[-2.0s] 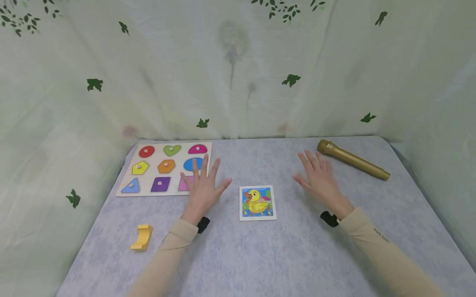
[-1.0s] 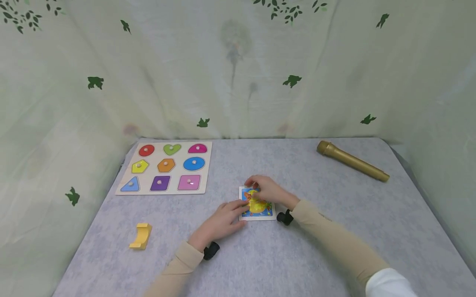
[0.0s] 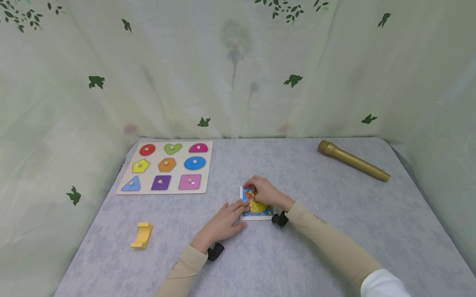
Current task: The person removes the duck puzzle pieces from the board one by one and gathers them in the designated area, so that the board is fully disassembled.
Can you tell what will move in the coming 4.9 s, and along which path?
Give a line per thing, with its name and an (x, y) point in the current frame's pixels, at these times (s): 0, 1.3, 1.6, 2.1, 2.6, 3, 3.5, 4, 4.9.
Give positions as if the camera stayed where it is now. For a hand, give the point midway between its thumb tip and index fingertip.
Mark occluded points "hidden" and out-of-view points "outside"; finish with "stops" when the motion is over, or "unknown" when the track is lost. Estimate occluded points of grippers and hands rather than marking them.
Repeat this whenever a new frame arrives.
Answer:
blue puzzle piece with orange beak: (248, 194) (272, 183) (284, 186) (284, 187) hidden hidden hidden hidden (284, 189)
puzzle piece with duck head: (256, 193) (256, 193) (256, 193) (256, 193) (256, 193) (256, 193) (256, 193) (257, 192) (299, 188)
right hand: (241, 193) (264, 180) (276, 182) (277, 184) (265, 184) (249, 193) (250, 194) (248, 191) (292, 184)

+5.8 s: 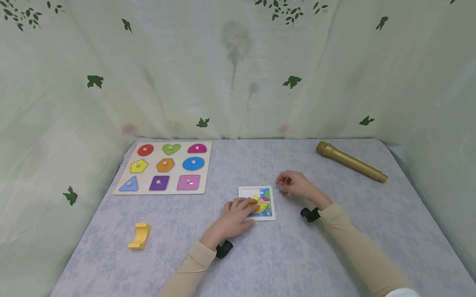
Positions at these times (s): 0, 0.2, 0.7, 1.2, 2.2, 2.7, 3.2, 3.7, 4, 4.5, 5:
blue puzzle piece with green tree: (266, 193) (266, 193) (265, 194) (264, 192) (313, 188) (307, 191) stops
pink puzzle piece with duck tail: (266, 203) (266, 203) (266, 203) (266, 203) (266, 203) (266, 203) (266, 203) (266, 203) (266, 202) (265, 201) (297, 198)
right hand: (273, 187) (261, 192) (258, 197) (257, 191) (305, 185) (301, 188) (287, 188) (261, 200) (261, 200) (259, 197) (290, 194)

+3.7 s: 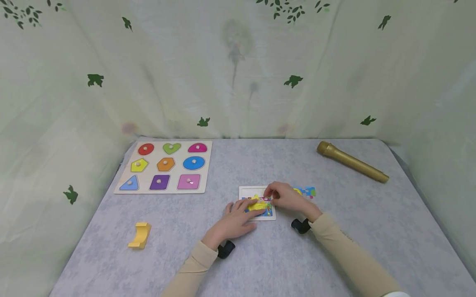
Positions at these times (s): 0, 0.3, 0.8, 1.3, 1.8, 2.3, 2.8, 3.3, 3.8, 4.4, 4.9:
pink puzzle piece with duck tail: (266, 202) (266, 202) (265, 201) (298, 198) (313, 203) stops
right hand: (262, 200) (261, 200) (259, 197) (290, 194) (305, 200) (304, 201) (302, 199) (264, 199) (252, 202) stops

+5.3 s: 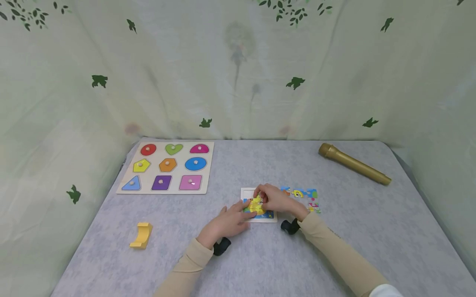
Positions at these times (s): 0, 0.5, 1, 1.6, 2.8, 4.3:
yellow puzzle piece with duck body: (257, 203) (261, 197) (296, 200) (300, 206) stops
blue puzzle piece with duck chest: (248, 204) (248, 204) (248, 204) (248, 204) (249, 204) (287, 201)
right hand: (253, 202) (256, 194) (289, 196) (294, 201) (249, 201) (279, 197)

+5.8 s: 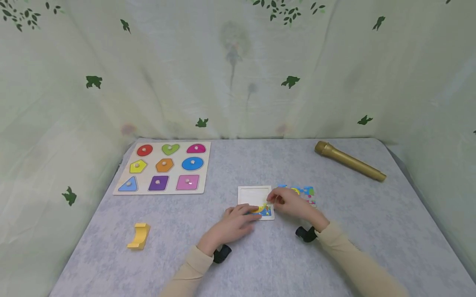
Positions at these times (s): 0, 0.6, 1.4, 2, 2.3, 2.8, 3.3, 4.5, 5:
blue puzzle piece with yellow patch: (266, 211) (265, 211) (286, 209) (316, 219) (314, 218) (314, 218) hidden (316, 218) (316, 218)
puzzle piece with duck belly and water: (257, 212) (257, 212) (257, 212) (257, 212) (257, 212) (257, 212) (257, 212) (259, 211) (291, 214)
left hand: (250, 221) (250, 220) (250, 221) (249, 221) (250, 222) (247, 222) (238, 221) stops
right hand: (266, 203) (259, 209) (280, 204) (308, 212) (307, 213) (306, 213) (272, 212) (254, 207) (286, 210)

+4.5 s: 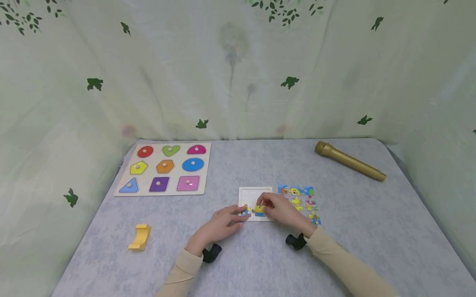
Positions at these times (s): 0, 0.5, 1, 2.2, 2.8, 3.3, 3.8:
puzzle piece with duck belly and water: (260, 211) (291, 214) (298, 218) hidden (300, 217) stops
blue puzzle piece with green plant: (246, 211) (246, 211) (246, 211) (246, 211) (245, 211) (257, 210) (285, 211)
right hand: (254, 207) (286, 210) (293, 214) (257, 208) (241, 208) (253, 205) (279, 205)

